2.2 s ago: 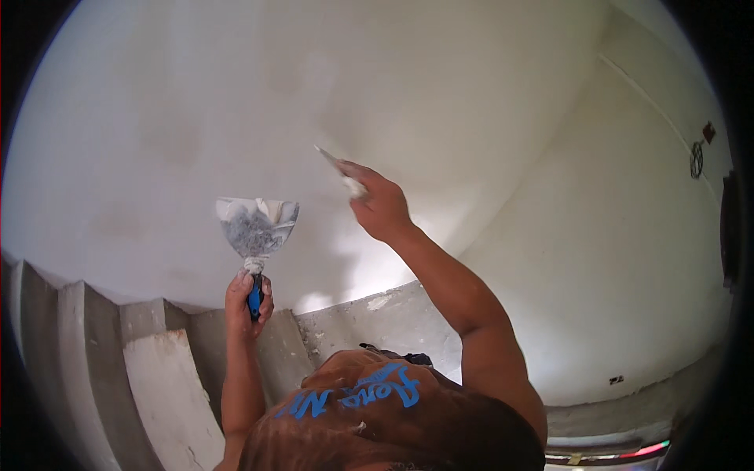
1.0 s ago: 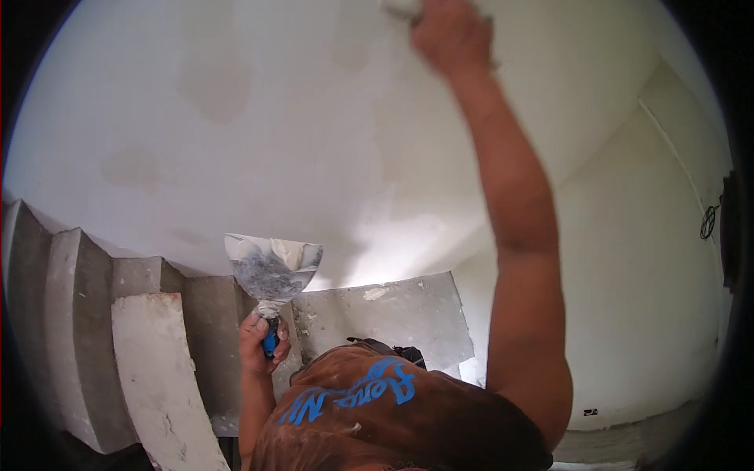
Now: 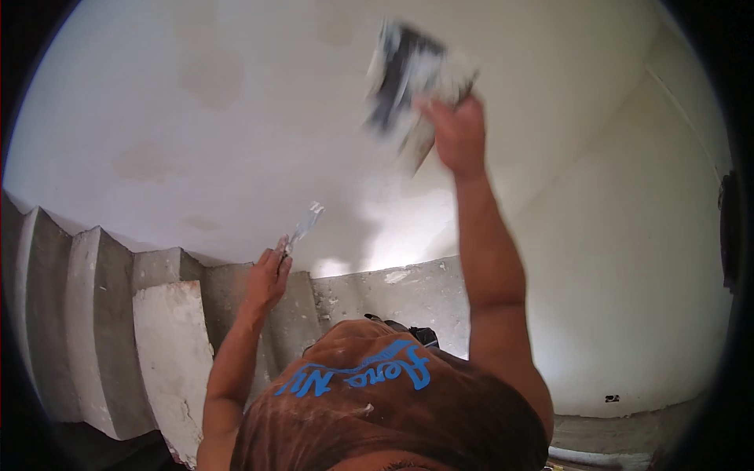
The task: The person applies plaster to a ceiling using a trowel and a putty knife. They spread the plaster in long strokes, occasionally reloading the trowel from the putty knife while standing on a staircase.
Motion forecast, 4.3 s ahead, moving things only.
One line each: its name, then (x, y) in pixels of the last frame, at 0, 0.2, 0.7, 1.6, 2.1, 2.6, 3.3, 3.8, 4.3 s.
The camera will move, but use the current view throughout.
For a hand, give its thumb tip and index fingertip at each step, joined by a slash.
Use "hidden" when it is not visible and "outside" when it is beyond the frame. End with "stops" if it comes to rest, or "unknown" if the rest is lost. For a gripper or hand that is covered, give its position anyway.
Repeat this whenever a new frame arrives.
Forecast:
blue-handled putty knife: (299, 231) (304, 238) (305, 242) (288, 247) (292, 241) (304, 243) (307, 244) (300, 251) (299, 244)
rectangular plastering trowel: (415, 88) (367, 11) (358, 147) (327, 203) (394, 175) (390, 135) (385, 140) (381, 146) outside
left hand: (288, 261)/(284, 237) (299, 270)/(293, 247) (297, 273)/(293, 255) (285, 271)/(292, 274) (273, 276)/(289, 279) (288, 280)/(301, 280) (290, 280)/(303, 281) (285, 287)/(300, 295) (282, 276)/(302, 289)
right hand: (414, 104)/(407, 88) (381, 17)/outside (353, 150)/(344, 131) (342, 218)/(325, 196) (408, 183)/(389, 157) (376, 144)/(367, 126) outside (390, 149)/(366, 126) outside

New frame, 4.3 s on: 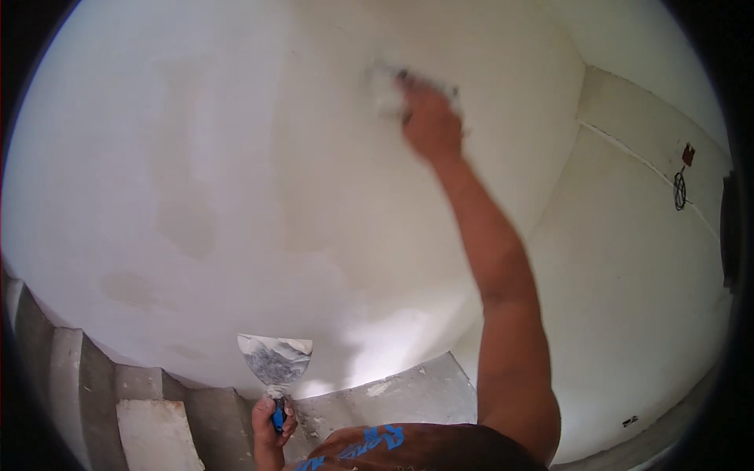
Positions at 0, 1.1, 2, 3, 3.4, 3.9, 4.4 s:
blue-handled putty knife: (276, 370) (286, 365) (290, 369) (265, 415) (244, 410) (263, 401) (304, 399)
rectangular plastering trowel: (415, 98) (320, 384) (357, 381) (401, 330) (386, 351) (330, 374) (346, 397)
left hand: (264, 396)/(283, 407) (277, 389)/(285, 397) (270, 385)/(276, 397) (252, 430)/(250, 418) (238, 425)/(235, 418) (254, 413)/(250, 421) (281, 406)/(285, 417)
right hand: (411, 114)/(398, 90) (333, 406)/(316, 385) (356, 404)/(356, 380) (393, 342)/(402, 330) (376, 354)/(388, 344) (332, 381)/(330, 379) (358, 413)/(353, 403)

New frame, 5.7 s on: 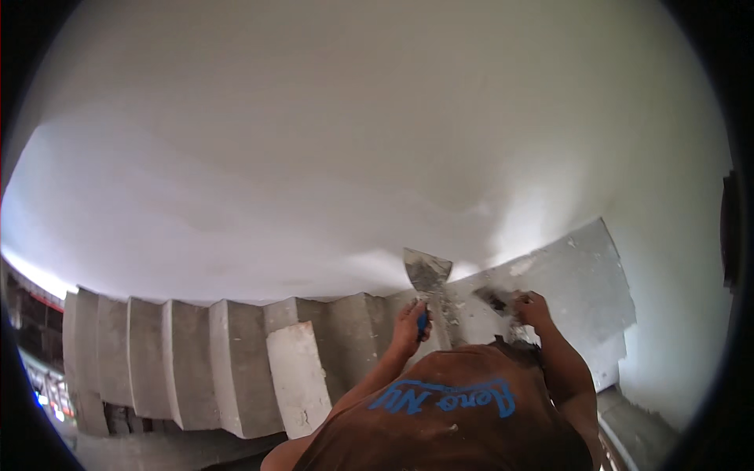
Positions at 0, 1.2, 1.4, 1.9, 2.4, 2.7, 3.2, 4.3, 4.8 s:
blue-handled putty knife: (425, 279) (415, 263) (430, 284) (405, 263) (414, 277) (426, 293) (358, 344) (368, 319) (363, 322)
rectangular plastering trowel: (502, 303) (498, 272) (516, 239) (516, 234) (497, 261) (473, 276) (497, 214) (440, 188) outside
left hand: (420, 302)/(424, 309) (405, 290)/(400, 276) (410, 306)/(413, 307) (390, 285)/(402, 295) (400, 302)/(410, 312) (416, 310)/(411, 300) (357, 364)/(352, 367) (361, 338)/(356, 340) (360, 342)/(357, 344)
right hand: (512, 299)/(515, 302) (507, 279)/(501, 254) (520, 252)/(519, 236) (520, 248)/(519, 224) (503, 277)/(500, 262) (484, 277)/(474, 266) (492, 228)/(500, 219) (433, 204)/(425, 179) (512, 9)/outside

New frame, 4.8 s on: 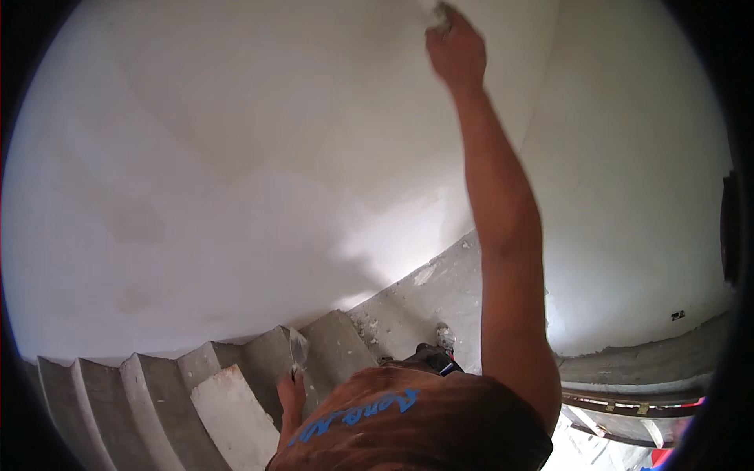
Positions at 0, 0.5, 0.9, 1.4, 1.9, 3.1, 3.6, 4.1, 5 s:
blue-handled putty knife: (297, 351) (301, 332) (304, 333) (320, 315) (315, 344) (336, 280) (332, 277) (309, 304) (313, 291)
rectangular plastering trowel: (438, 18) (325, 162) outside (371, 186) (433, 25) (459, 90) (372, 191) (476, 74) (442, 54)
left hand: (301, 371)/(297, 375) (300, 352)/(296, 357) (305, 356)/(304, 361) (320, 338)/(320, 346) (321, 358)/(323, 363) (326, 310)/(337, 321) (325, 308)/(339, 310) (306, 335)/(318, 336) (307, 319)/(319, 324)
right hand: (434, 28)/(438, 5) (314, 174)/(305, 155) outside (372, 199)/(351, 180) (444, 45)/(443, 22) (463, 107)/(463, 86) (362, 206)/(355, 182) (481, 64)/(482, 66) (440, 72)/(421, 51)

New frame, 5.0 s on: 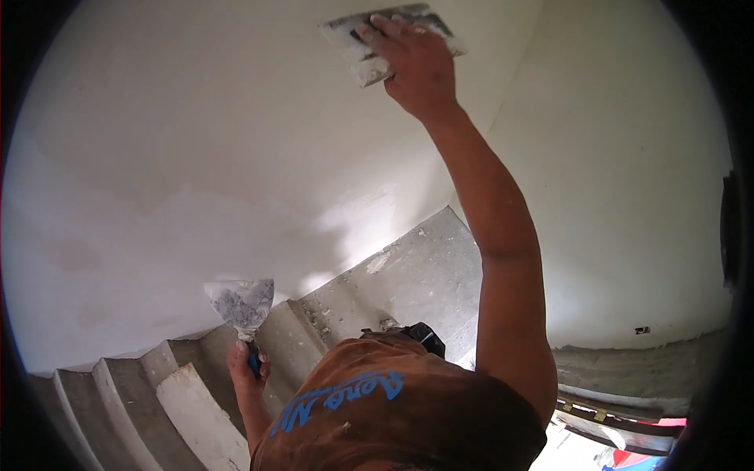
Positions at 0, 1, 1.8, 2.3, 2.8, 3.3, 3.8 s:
blue-handled putty knife: (243, 311) (248, 305) (258, 307) (255, 308) (255, 309) (251, 304) (249, 305)
rectangular plastering trowel: (389, 41) (361, 56) (347, 139) (341, 178) (364, 119) (319, 93) (209, 46)
left hand: (238, 341)/(251, 344) (243, 338)/(256, 334) (251, 338)/(268, 333) (248, 340)/(265, 344) (254, 340)/(269, 337) (248, 339)/(268, 348) (250, 342)/(260, 345)
right hand: (386, 64)/(359, 37) (359, 77)/(336, 48) unknown

